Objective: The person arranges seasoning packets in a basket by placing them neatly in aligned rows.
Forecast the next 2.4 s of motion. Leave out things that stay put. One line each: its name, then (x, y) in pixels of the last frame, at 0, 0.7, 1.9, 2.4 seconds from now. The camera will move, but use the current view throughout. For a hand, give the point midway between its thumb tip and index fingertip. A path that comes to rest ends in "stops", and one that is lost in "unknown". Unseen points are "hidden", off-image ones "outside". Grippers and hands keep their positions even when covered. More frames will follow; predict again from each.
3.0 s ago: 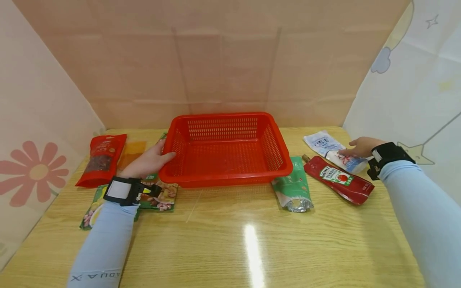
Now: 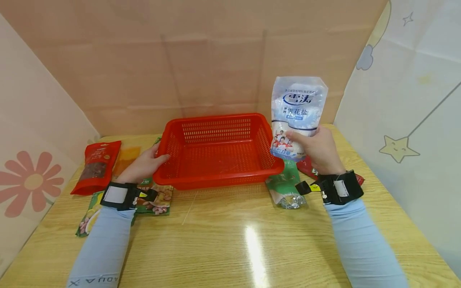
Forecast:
white and blue salt pouch: (296, 118) (273, 126) (251, 131) (243, 123)
left hand: (170, 148) (161, 136) (252, 152) (236, 144)
right hand: (295, 126) (273, 134) (247, 145) (265, 106)

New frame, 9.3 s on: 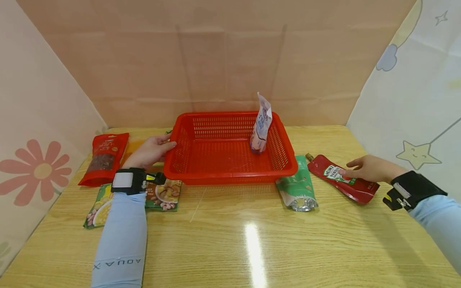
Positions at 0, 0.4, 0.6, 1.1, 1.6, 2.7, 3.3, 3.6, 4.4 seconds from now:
red Heinz ketchup pouch: (341, 177) (342, 177) (341, 177) (344, 175) (347, 167) (343, 125) (333, 121) (318, 123) (279, 128)
left hand: (176, 137) (176, 137) (176, 137) (176, 138) (176, 138) (175, 137) (176, 138) (175, 138) (184, 125)
right hand: (351, 171) (350, 179) (351, 182) (353, 181) (357, 169) (345, 129) (331, 128) (315, 128) (281, 136)

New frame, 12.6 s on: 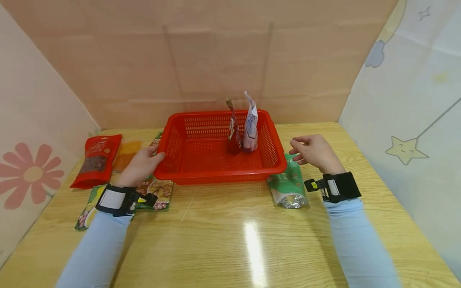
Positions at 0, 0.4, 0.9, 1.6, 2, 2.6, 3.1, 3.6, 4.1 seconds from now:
green salt pouch: (287, 183) (287, 183) (287, 183) (286, 182) (289, 182) (301, 175) (322, 142) (327, 120) (293, 117)
left hand: (165, 147) (165, 149) (165, 149) (166, 150) (166, 150) (165, 150) (165, 149) (165, 149) (157, 138)
right hand: (296, 143) (305, 171) (298, 180) (297, 192) (297, 190) (307, 185) (328, 157) (327, 135) (296, 133)

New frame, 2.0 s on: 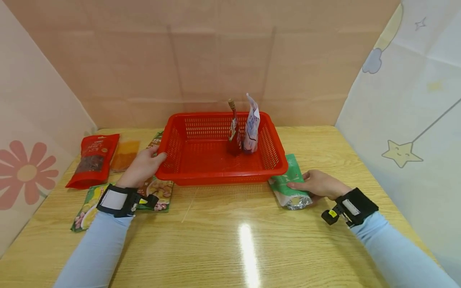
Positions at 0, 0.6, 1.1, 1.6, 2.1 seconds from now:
green salt pouch: (290, 183) (302, 176) (322, 144) (329, 122) (297, 119)
left hand: (167, 149) (166, 150) (166, 149) (167, 149) (159, 137)
right hand: (298, 191) (307, 186) (328, 159) (328, 137) (299, 134)

